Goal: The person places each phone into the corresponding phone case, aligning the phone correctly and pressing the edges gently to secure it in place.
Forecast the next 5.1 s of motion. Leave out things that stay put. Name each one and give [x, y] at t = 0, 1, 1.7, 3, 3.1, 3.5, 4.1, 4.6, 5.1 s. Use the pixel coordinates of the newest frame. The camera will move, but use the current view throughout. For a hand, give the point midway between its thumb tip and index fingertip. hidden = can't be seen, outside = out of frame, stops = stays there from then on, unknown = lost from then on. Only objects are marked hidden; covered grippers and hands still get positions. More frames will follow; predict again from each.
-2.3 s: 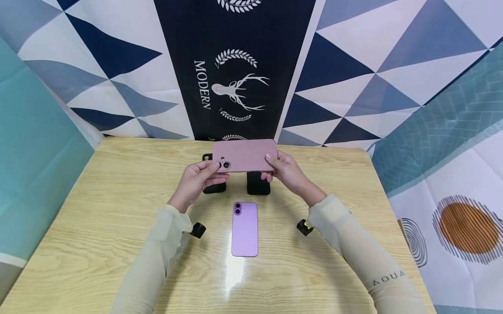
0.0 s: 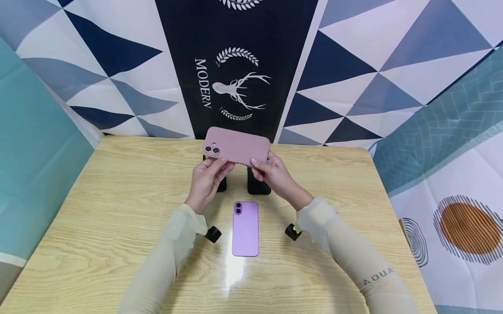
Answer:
phone in pink case: [237, 147] [225, 149] [228, 160] [237, 179] [236, 178] [238, 174] [248, 155] stops
left hand: [233, 157] [226, 155] [227, 162] [241, 171] [241, 171] [237, 166] [241, 175] [237, 171] [231, 167]
right hand: [261, 158] [250, 175] [256, 163] [264, 161] [265, 160] [268, 155] [281, 146] [279, 147] [283, 162]

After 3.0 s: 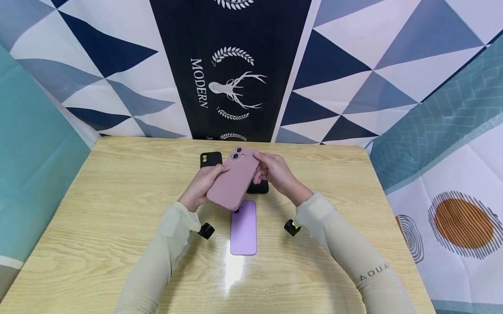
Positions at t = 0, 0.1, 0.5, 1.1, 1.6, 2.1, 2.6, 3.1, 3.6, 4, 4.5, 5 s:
phone in pink case: [233, 178] [233, 178] [235, 173] [244, 154] [243, 152] [241, 154] [241, 154] [243, 153] stops
left hand: [238, 171] [238, 170] [234, 165] [238, 174] [234, 170] [228, 166] stops
right hand: [261, 160] [261, 159] [264, 154] [277, 145] [276, 146] [279, 160] [281, 163] stops

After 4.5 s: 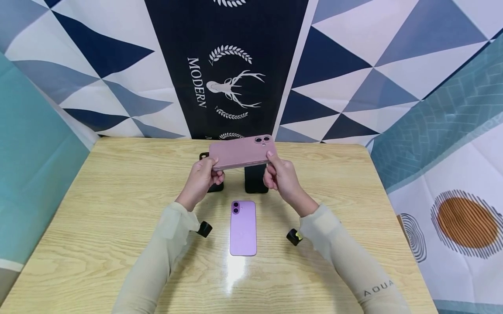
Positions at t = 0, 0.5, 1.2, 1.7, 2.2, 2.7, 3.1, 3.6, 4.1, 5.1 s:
phone in pink case: [243, 152] [243, 152] [245, 151] [247, 152] [248, 152] [254, 153] [256, 153] [255, 152] [255, 151] [250, 157]
left hand: [227, 163] [228, 164] [229, 163] [231, 164] [232, 164] [238, 164] [239, 167] [239, 166] [239, 166] [243, 171]
right hand: [280, 165] [280, 165] [271, 165] [267, 165] [267, 165] [257, 170] [259, 170] [258, 167] [252, 168] [264, 171]

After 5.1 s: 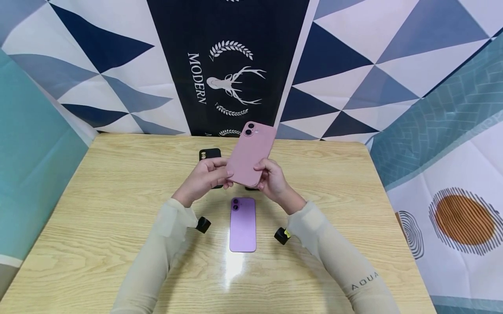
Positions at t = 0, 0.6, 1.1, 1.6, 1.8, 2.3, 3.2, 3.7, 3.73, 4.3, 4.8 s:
phone in pink case: [251, 154] [243, 146] [243, 150] [243, 155] [245, 155] [248, 159] [251, 163] [260, 161] [260, 161] [274, 161] [279, 161]
left hand: [243, 168] [242, 166] [239, 164] [238, 160] [239, 161] [244, 164] [246, 168] [240, 171] [240, 171] [230, 171] [224, 171]
right hand: [264, 168] [260, 155] [257, 158] [259, 162] [263, 160] [268, 155] [271, 159] [279, 158] [279, 158] [292, 158] [297, 158]

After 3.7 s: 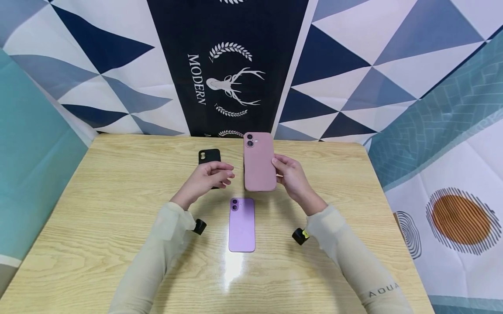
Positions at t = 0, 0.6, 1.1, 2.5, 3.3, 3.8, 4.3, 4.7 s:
phone in pink case: [259, 161] [273, 161] [278, 161] [288, 167] stops
left hand: [239, 171] [229, 171] [223, 171] [220, 171] [216, 172] stops
right hand: [278, 159] [291, 158] [296, 159] [305, 164] stops

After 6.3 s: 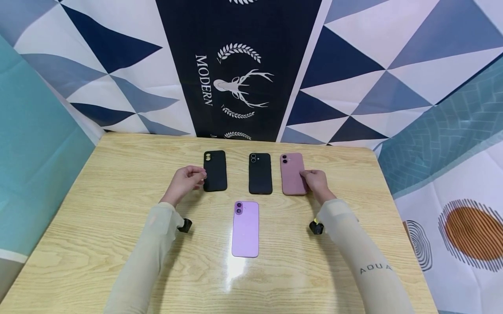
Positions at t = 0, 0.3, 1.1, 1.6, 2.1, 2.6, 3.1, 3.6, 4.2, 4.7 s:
right hand: [311, 172] [310, 174] [311, 175] [311, 175] [311, 175] [314, 172] [294, 179] [275, 192] [266, 202] [262, 206]

